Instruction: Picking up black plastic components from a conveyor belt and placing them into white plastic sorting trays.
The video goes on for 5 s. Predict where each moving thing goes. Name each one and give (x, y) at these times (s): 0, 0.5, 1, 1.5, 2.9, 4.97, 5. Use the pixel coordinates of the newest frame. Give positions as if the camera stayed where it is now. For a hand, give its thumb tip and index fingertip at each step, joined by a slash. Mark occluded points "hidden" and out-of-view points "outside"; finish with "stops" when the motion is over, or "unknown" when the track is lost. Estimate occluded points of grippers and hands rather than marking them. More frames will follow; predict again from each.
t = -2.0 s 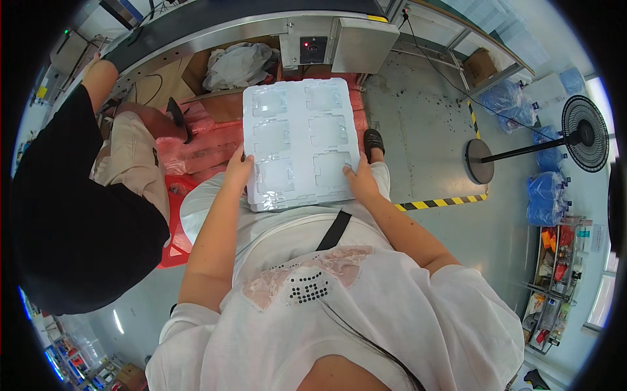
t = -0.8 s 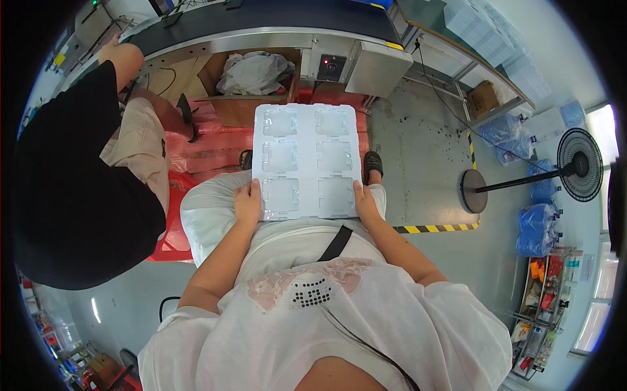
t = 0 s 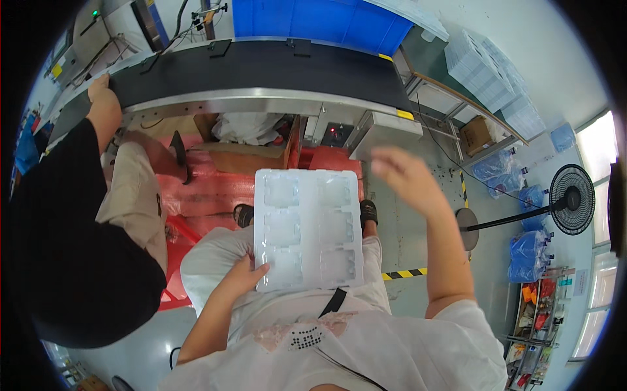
black plastic component: (300, 48) (332, 51) (334, 182) (330, 188) stops
black plastic component: (218, 49) (255, 52) (285, 58) (281, 179) (283, 186) stops
black plastic component: hidden (136, 65) (136, 65) (136, 65) hidden (281, 226) (281, 227)
left hand: (265, 264)/(253, 256) (280, 39)/(249, 32) (281, 54)/(269, 43) (287, 156)/(286, 152) (300, 39)/(291, 31) (282, 212)/(275, 209) (282, 216)/(275, 210)
right hand: (374, 169)/(375, 156) (338, 53)/(350, 54) (334, 183)/(330, 168) (322, 225)/(328, 202) (364, 56)/(373, 60) (361, 48)/(368, 48) (364, 49)/(374, 51)

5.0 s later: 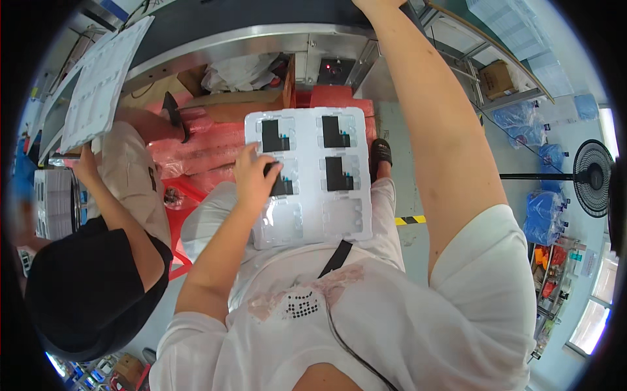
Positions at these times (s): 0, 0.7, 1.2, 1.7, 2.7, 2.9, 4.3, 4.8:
black plastic component: hidden (327, 157) (332, 215) (335, 213) (336, 210) (334, 211) hidden hidden
black plastic component: hidden hidden (285, 143) (288, 226) (281, 224) (281, 224) hidden hidden
empty white plastic tray: (106, 83) (106, 83) (106, 83) (106, 83) (334, 39) (331, 42) (304, 163) (307, 161)
left hand: (280, 168)/(271, 163) outside (269, 111)/(269, 106) (285, 208)/(280, 201) (307, 35)/(319, 41) (282, 33)/(294, 30) (255, 165)/(243, 167) (256, 161)/(245, 166)
right hand: outside (360, 142)/(352, 121) (350, 234)/(347, 221) (340, 234)/(344, 215) (348, 233)/(342, 223) (351, 234)/(344, 226) (352, 193)/(364, 190) (352, 194)/(367, 196)

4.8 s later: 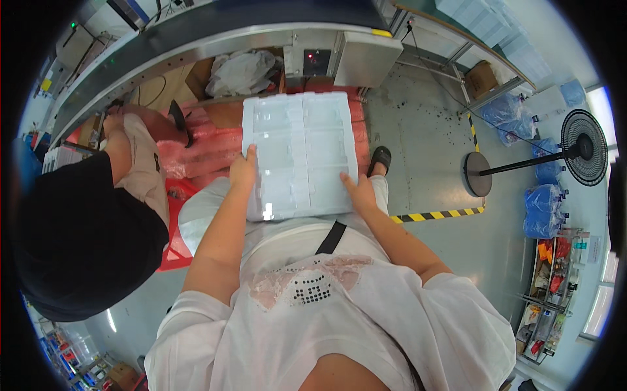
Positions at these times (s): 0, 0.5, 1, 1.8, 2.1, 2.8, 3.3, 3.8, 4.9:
empty white plastic tray: (300, 156) (299, 158) (300, 155) (300, 156) (299, 154) (308, 149) (314, 131) stops
left hand: (252, 146)/(242, 156) (252, 150)/(244, 160) (258, 152)/(245, 162) (270, 171)/(257, 183) (258, 169)/(244, 182) (322, 196)/(296, 171) (326, 200)/(301, 174) (455, 66)/(437, 67) (479, 18)/(463, 13)
right hand: (341, 177)/(356, 183) (340, 177)/(356, 183) (343, 172)/(351, 180) (346, 199)/(362, 190) (345, 192)/(356, 198) (446, 340)/(445, 343) (471, 254)/(470, 257) (494, 106)/(493, 109) outside/(479, 3)

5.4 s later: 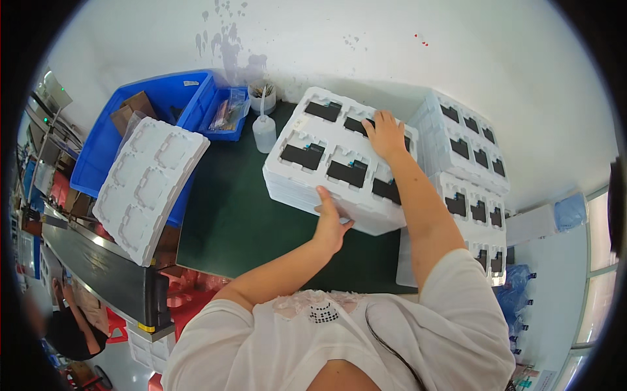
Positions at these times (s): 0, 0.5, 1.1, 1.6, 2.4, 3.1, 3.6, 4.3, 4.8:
short stack of white plastic trays: hidden hidden hidden (154, 341) (157, 345) (173, 358) (217, 389) outside (253, 353)
empty white plastic tray: (149, 347) (149, 347) (148, 352) (163, 387) outside stops
tall stack of filled white trays: (343, 156) (347, 142) (348, 128) stops
left hand: (318, 187)/(331, 193) (358, 200)/(357, 212) (175, 378)/(183, 383) outside (136, 371)/(133, 374) (165, 371)/(178, 369) outside outside (234, 382)/(260, 382)
right hand: (366, 124)/(383, 115) (374, 129)/(378, 121) (231, 333)/(228, 327) (185, 346)/(199, 343) (178, 345)/(186, 345) (182, 335)/(192, 335) (224, 361)/(241, 360) (283, 381)/(327, 354) (294, 220)/(355, 211)

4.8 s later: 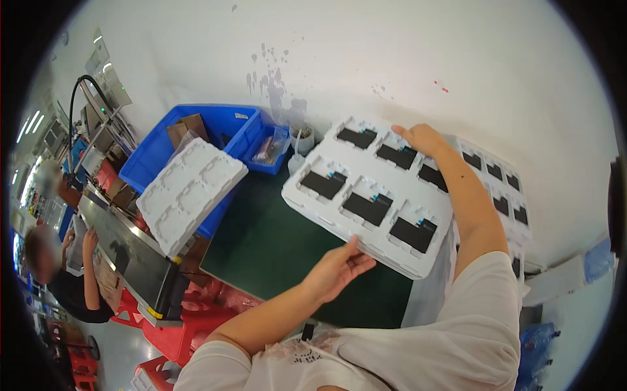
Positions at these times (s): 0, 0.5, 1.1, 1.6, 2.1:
short stack of white plastic trays: (379, 186) (381, 174) (389, 165) (383, 170) (387, 176)
left hand: (352, 235)/(370, 244) (279, 195)/(284, 201) (323, 176)/(322, 176) (321, 168)/(315, 169) (234, 365)/(238, 361)
right hand: (393, 128)/(414, 143) (409, 159)/(425, 143) (444, 188)/(444, 199) (442, 206)/(445, 216) (361, 212)/(376, 173)

